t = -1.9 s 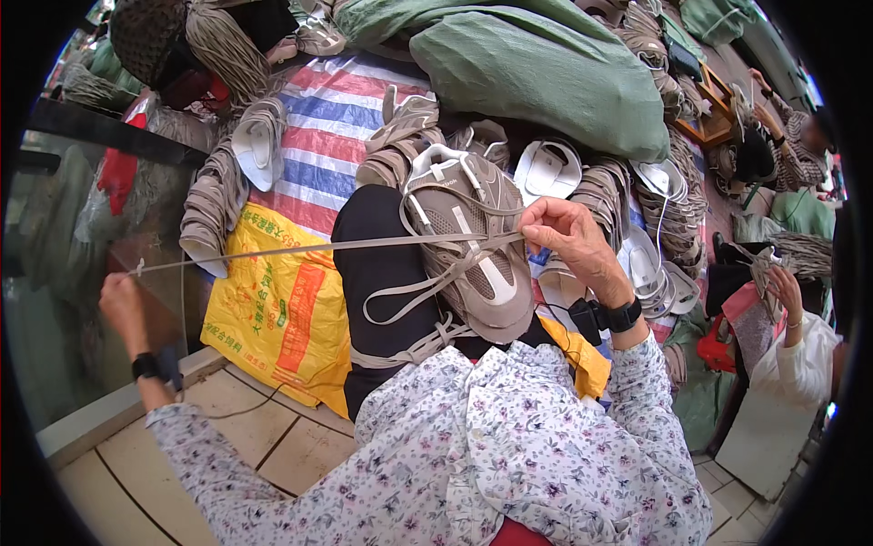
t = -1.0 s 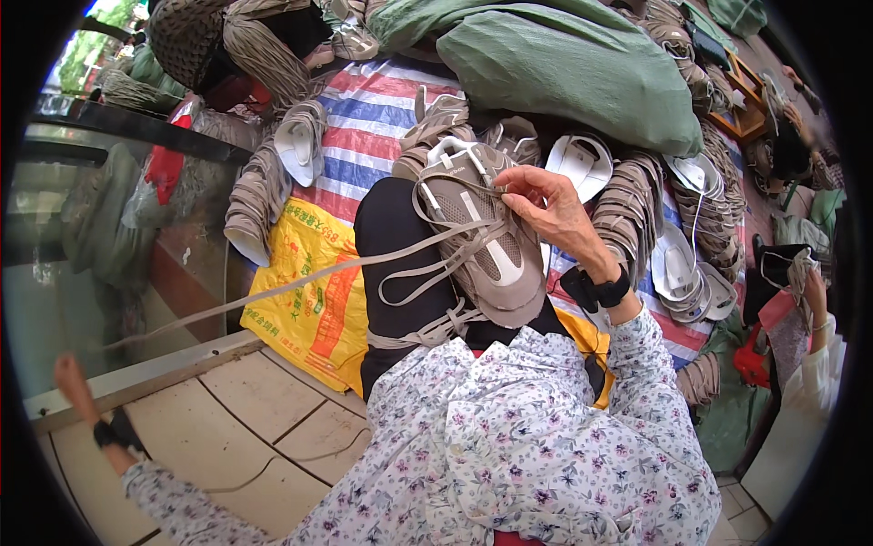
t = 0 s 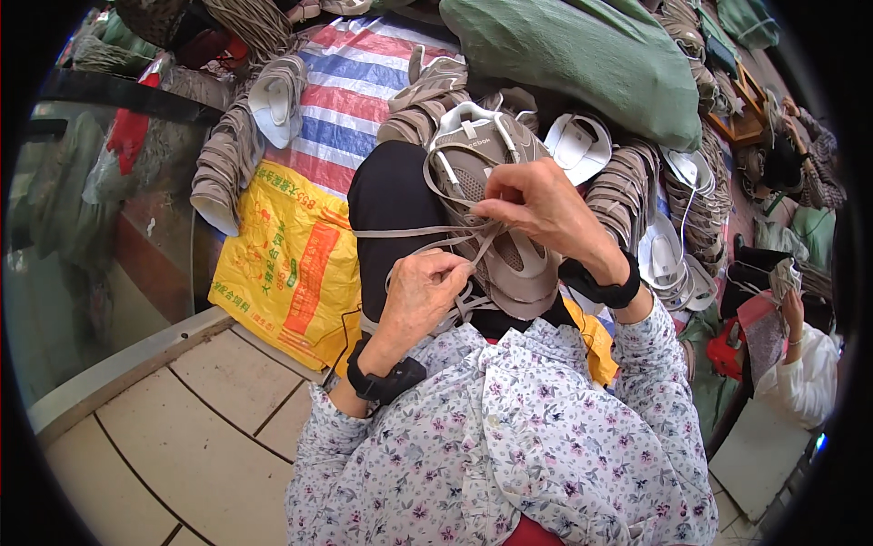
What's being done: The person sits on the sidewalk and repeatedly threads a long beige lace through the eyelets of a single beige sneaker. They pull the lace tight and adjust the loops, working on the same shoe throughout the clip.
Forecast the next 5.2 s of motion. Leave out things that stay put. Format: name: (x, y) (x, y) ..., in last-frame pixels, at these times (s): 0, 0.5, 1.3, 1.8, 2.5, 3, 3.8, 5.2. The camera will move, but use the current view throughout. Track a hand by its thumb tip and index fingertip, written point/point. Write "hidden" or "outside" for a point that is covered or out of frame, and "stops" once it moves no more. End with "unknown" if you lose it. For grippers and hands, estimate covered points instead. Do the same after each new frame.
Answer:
long beige shoelace: (480, 233) (498, 215) (504, 212) (501, 219) (498, 213) (497, 204) (467, 182) (481, 187)
left hand: (465, 267)/(464, 264) (469, 281)/(469, 274) (474, 215)/(473, 207) (489, 251)/(488, 243) (444, 233)/(441, 243) (271, 231)/(272, 246) (54, 288)/(57, 289) (231, 155)/(244, 146)
right hand: (489, 204)/(498, 203) (576, 131)/(580, 140) (546, 186)/(541, 173) (526, 196)/(522, 189) (533, 157)/(529, 153) (569, 189)/(563, 180) (510, 198)/(509, 193) (790, 284)/(792, 272)

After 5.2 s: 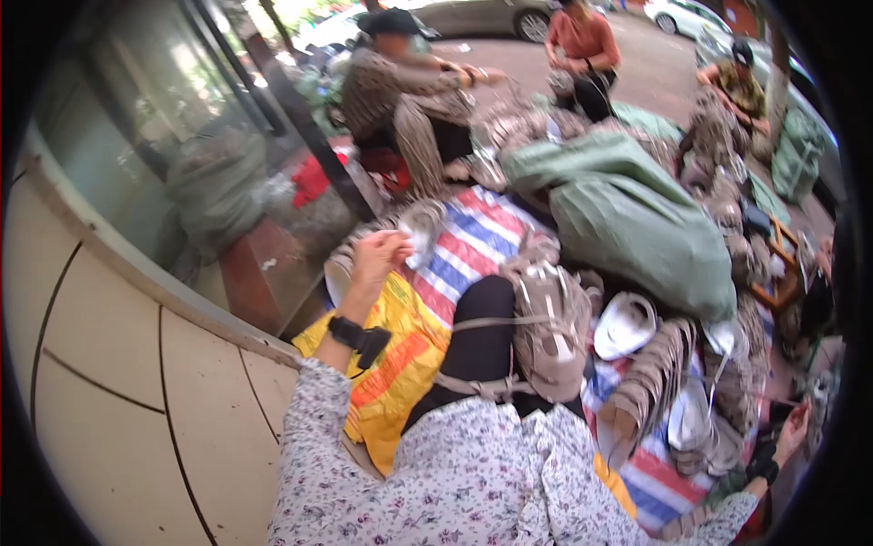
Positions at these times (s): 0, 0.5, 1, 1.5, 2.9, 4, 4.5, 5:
long beige shoelace: (546, 322) (553, 335) (554, 331) (557, 333) (533, 351) (537, 341) stops
left hand: (410, 241)/(418, 242) (525, 332)/(524, 343) (530, 339)/(526, 350) (531, 337)/(527, 350) (524, 344)/(521, 358) (531, 348)/(529, 333) (535, 347)/(530, 334) (533, 338)/(534, 332)

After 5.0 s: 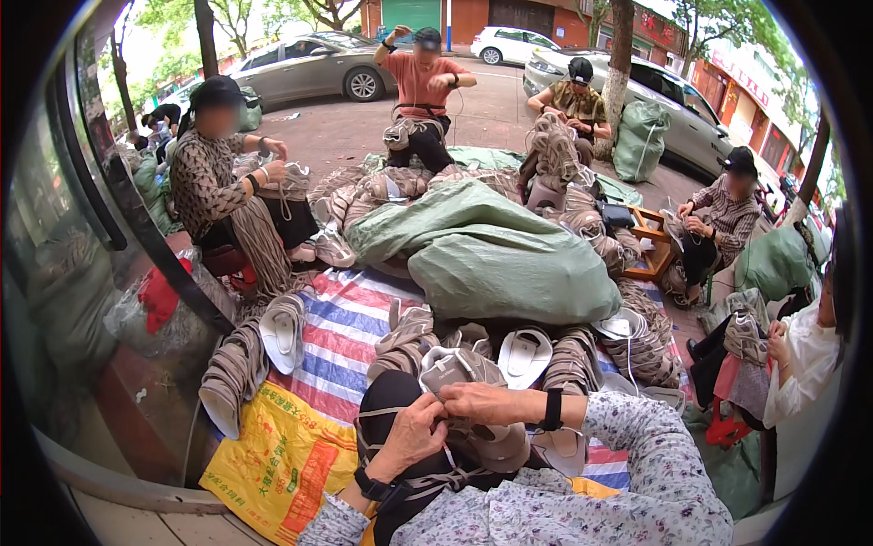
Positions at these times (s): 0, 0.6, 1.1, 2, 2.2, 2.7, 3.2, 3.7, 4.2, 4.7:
long beige shoelace: (447, 418) (479, 406) (479, 410) (477, 416) (478, 413) (479, 411) (472, 404) (444, 434) (458, 418) (461, 422)
left hand: (446, 422)/(443, 416) (460, 395)/(462, 389) (466, 398)/(468, 392) (464, 400)/(463, 404) (461, 395)/(458, 398) (464, 401)/(463, 400) (403, 389)/(403, 388) (122, 414)/(119, 415) (164, 431)/(161, 432) (192, 444)/(191, 446)
right hand: (460, 414)/(447, 409) (529, 343)/(525, 348) (487, 393)/(486, 395) (488, 398)/(488, 400) (502, 387)/(503, 387) (512, 373)/(511, 370) (525, 337)/(527, 335) (493, 337)/(491, 332) (488, 406)/(488, 402) (478, 402)/(489, 408)

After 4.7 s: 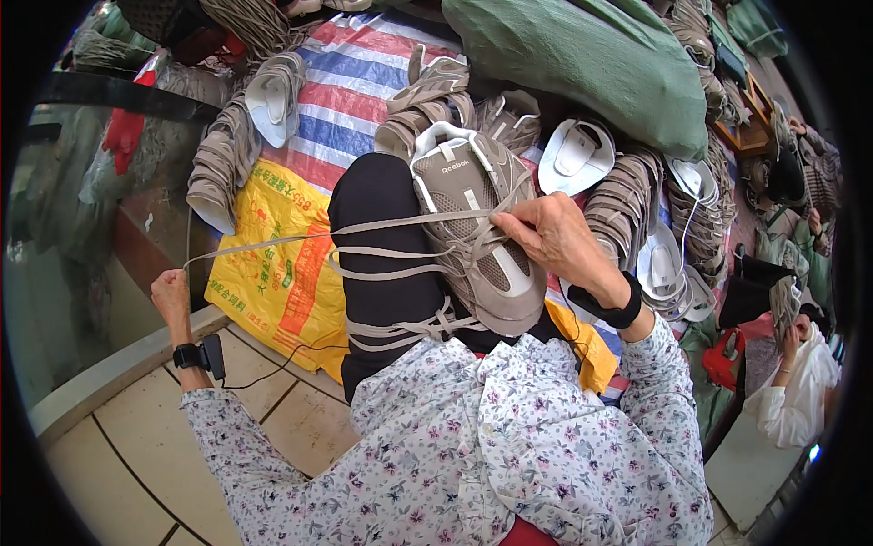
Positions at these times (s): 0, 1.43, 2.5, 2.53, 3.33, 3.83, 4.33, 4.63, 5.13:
left hand: (177, 272)/(178, 273) (478, 252)/(463, 237) (439, 277)/(424, 281) (439, 279)/(423, 283) (449, 217)/(444, 211) (440, 229)/(426, 239) (419, 244)/(415, 256) (422, 243)/(418, 257) (397, 268)/(395, 290)
right hand: (503, 221)/(516, 230) (507, 206)/(509, 200) (651, 86)/(645, 77) (663, 80)/(659, 72) (506, 219)/(502, 206) (509, 170)/(499, 165) (524, 147)/(517, 142) (537, 135)/(533, 128) (602, 130)/(583, 115)

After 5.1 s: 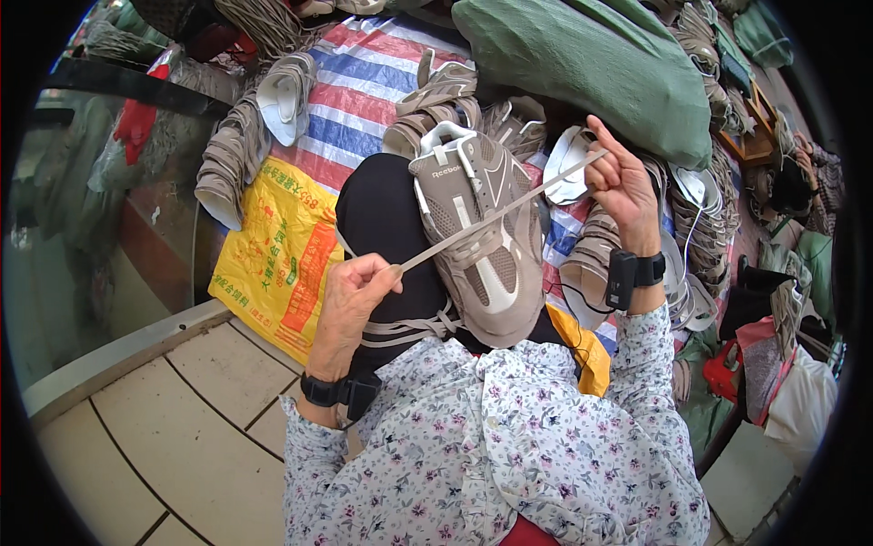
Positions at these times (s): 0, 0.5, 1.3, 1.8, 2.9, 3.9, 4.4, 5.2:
long beige shoelace: (479, 228) (483, 223) (520, 307) (480, 217) (485, 219) (459, 235) (463, 236) (500, 221)
left hand: (397, 265)/(396, 288) (157, 276)/(164, 266) (35, 322)/(24, 299) (434, 217)/(434, 224) (445, 224)/(430, 225) (442, 230)/(435, 246) (441, 221)/(437, 225) (491, 193)/(490, 187)
right hand: (605, 134)/(586, 119) (735, 159)/(726, 136) (811, 285)/(812, 270) (563, 200)/(549, 202) (513, 191)/(520, 191) (467, 219)/(460, 215) (483, 232)/(474, 226) (522, 188)/(521, 190)

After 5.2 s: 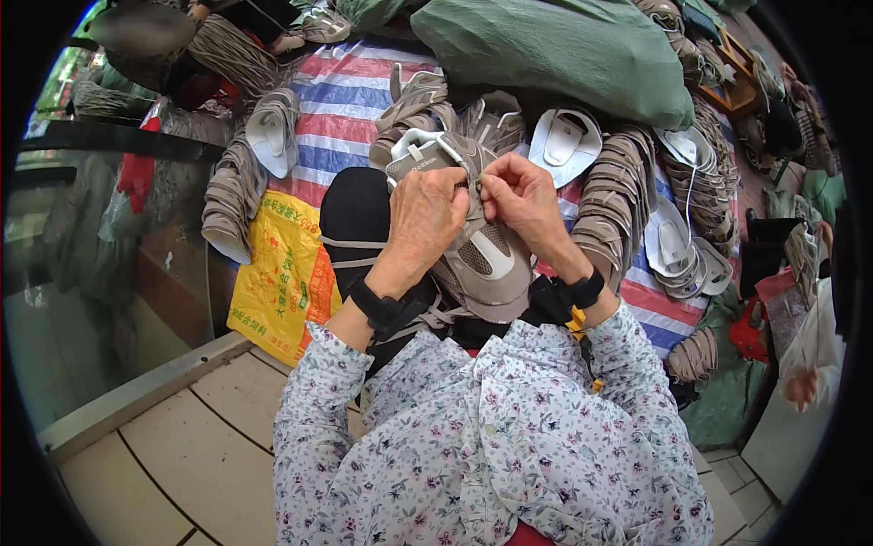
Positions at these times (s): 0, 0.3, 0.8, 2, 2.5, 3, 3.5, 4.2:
long beige shoelace: (473, 212) (474, 207) (459, 210) (464, 211) (472, 208) (455, 213) (458, 208) (465, 214)
left hand: (460, 187)/(459, 182) (458, 192)/(454, 190) (286, 207)/(283, 207) (167, 350)/(166, 353) (153, 368)/(152, 374) (344, 252)/(355, 240) (420, 248)/(423, 255) (416, 225)/(416, 196)
right hand: (488, 176)/(488, 179) (491, 177)/(492, 181) (555, 119)/(554, 126) (485, 214)/(480, 204) (486, 196)/(487, 192) (479, 192)/(479, 184) (487, 152)/(480, 149) (693, 76)/(688, 69)

